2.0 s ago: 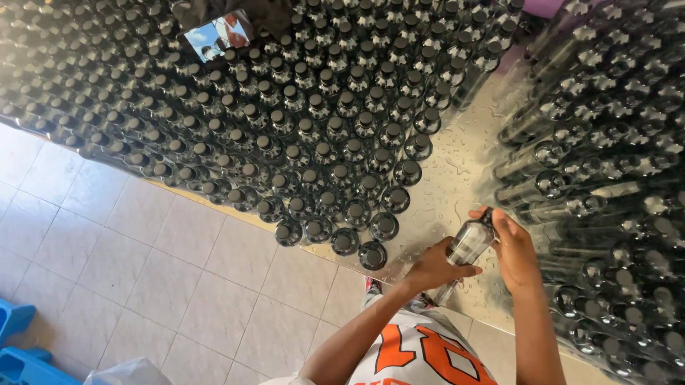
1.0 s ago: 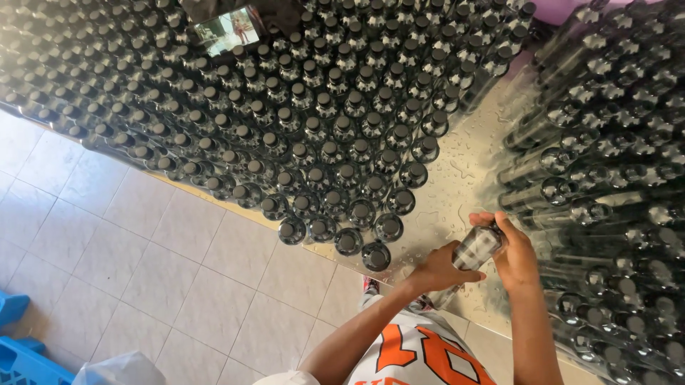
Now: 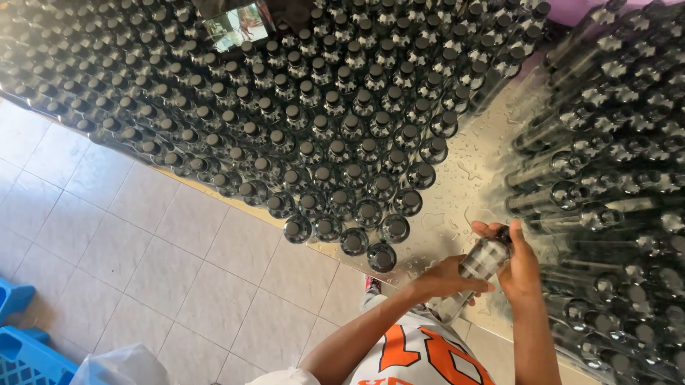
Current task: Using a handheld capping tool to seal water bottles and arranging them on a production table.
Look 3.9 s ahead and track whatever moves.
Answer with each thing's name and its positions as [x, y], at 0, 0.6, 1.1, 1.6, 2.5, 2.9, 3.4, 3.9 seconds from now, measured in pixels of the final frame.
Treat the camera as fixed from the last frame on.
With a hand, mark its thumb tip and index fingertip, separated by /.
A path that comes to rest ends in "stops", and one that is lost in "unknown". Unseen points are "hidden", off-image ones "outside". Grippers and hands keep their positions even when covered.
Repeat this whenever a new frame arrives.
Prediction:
clear water bottle with black cap: [474, 273] [475, 276] [476, 274] [475, 279] [453, 260] [479, 237] [494, 125] [499, 101]
left hand: [487, 288]/[480, 278] [487, 284]/[489, 283] [491, 289]/[479, 278] [484, 286]/[486, 289] [469, 264]/[463, 244] [472, 264]/[462, 228] [458, 283]/[445, 239] [452, 295]/[446, 259]
right hand: [518, 223]/[493, 228] [519, 226]/[497, 227] [528, 226]/[494, 222] [520, 233]/[501, 235] [494, 235]/[482, 248] [490, 240]/[498, 224] [481, 119]/[513, 107] [474, 124]/[499, 111]

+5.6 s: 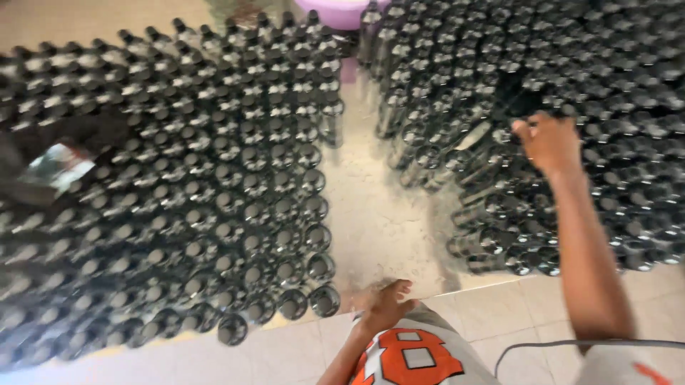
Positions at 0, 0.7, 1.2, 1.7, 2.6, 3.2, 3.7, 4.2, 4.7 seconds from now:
clear water bottle with black cap: [516, 139] [480, 195] [443, 251] [399, 262] [400, 259] [401, 259] [394, 258] [396, 270] [401, 266]
left hand: [419, 299]/[411, 284] [429, 279]/[423, 256] [436, 315]/[436, 247] [408, 256]/[414, 258] [409, 256]/[412, 258] [412, 260]/[412, 258] [405, 265]/[409, 261] [397, 272]/[420, 269] [413, 273]/[413, 268]

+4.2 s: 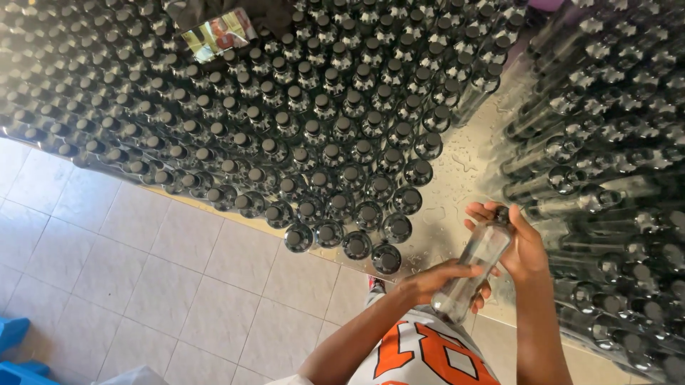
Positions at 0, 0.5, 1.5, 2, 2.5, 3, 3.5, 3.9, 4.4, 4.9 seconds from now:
clear water bottle with black cap: [473, 265] [476, 264] [486, 274] [474, 271] [477, 273] [472, 264] [453, 264] [453, 251] [489, 193] [468, 115]
left hand: [476, 267]/[499, 277] [490, 276]/[488, 272] [491, 277]/[509, 290] [489, 279]/[479, 275] [489, 277]/[493, 289] [491, 291]/[455, 262] [455, 266]/[452, 255] [465, 251]/[470, 235] [476, 267]/[467, 208] [450, 304]/[454, 271]
right hand: [517, 207]/[487, 206] [530, 208]/[493, 205] [555, 220]/[508, 206] [511, 215]/[495, 222] [525, 219]/[505, 223] [498, 226]/[483, 234] [485, 241]/[471, 246] [490, 232]/[475, 238] [468, 201]/[507, 162] [456, 116]/[487, 96]

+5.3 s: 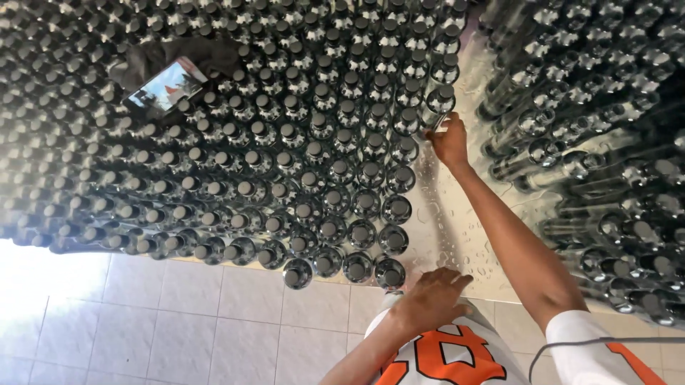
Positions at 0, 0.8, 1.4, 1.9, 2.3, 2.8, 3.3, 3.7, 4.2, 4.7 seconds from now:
clear water bottle with black cap: hidden hidden hidden hidden hidden hidden hidden [603, 171] [603, 173] [547, 212]
left hand: [469, 308]/[469, 276] [432, 283]/[427, 275] [479, 324]/[465, 308] [480, 334]/[472, 314] [491, 334]/[495, 303] [522, 331]/[518, 302] [520, 338]/[507, 312] [507, 345]/[493, 320] [488, 335]/[476, 306] [552, 344]/[551, 267]
right hand: [422, 131]/[444, 113] [493, 210]/[477, 195] [553, 215]/[569, 202] [601, 227]/[615, 210] [596, 213]/[620, 208] [599, 219]/[615, 207] [629, 199]/[645, 189] [630, 155]/[658, 146] [621, 159]/[648, 155] unknown

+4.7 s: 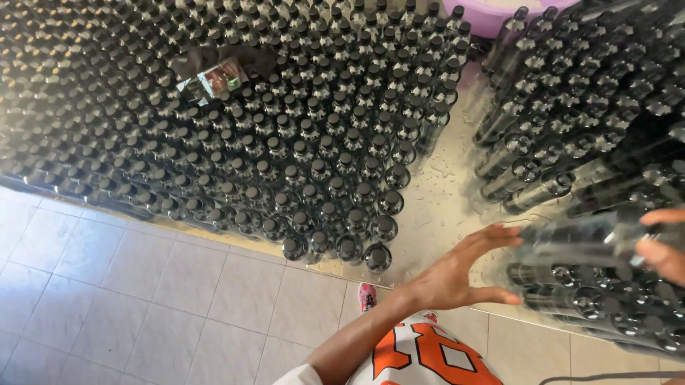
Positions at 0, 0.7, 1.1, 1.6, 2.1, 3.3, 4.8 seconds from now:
clear water bottle with black cap: [532, 229] [456, 269] [462, 272] [465, 269] [468, 269] stops
left hand: [509, 301]/[518, 244] [477, 266]/[474, 268] [482, 270]/[476, 270] [484, 266]/[482, 264] [482, 262]/[491, 270] [477, 260]/[487, 275] [483, 282]/[479, 277]

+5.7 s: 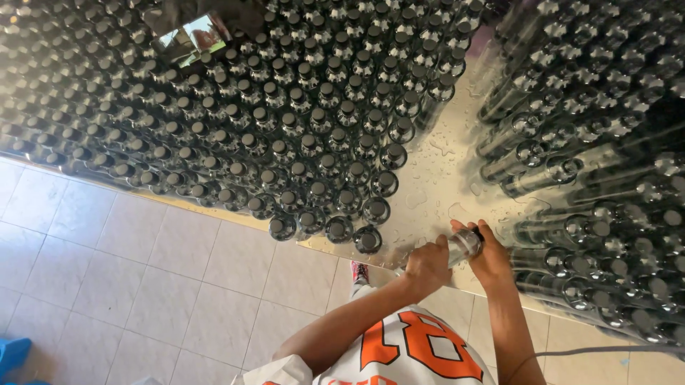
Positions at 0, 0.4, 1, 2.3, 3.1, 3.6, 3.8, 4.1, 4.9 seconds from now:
clear water bottle with black cap: [442, 255] [455, 265] [440, 249] [425, 124] stops
clear water bottle with black cap: hidden hidden hidden hidden hidden hidden hidden [582, 225] [508, 245]
left hand: [450, 271]/[439, 250] [471, 276]/[470, 269] [446, 266]/[438, 244] [429, 267]/[416, 223] [429, 272]/[420, 232] [433, 279]/[428, 243] [437, 283]/[435, 247] [441, 280]/[435, 248] [479, 286]/[489, 220]
right hand: [481, 220]/[471, 226] [508, 222]/[478, 215] [477, 219]/[469, 215] [420, 138]/[443, 121] [434, 154]/[441, 141] [465, 205]/[466, 196] [527, 211]/[535, 202] [605, 223]/[626, 221] [521, 248]/[523, 229]

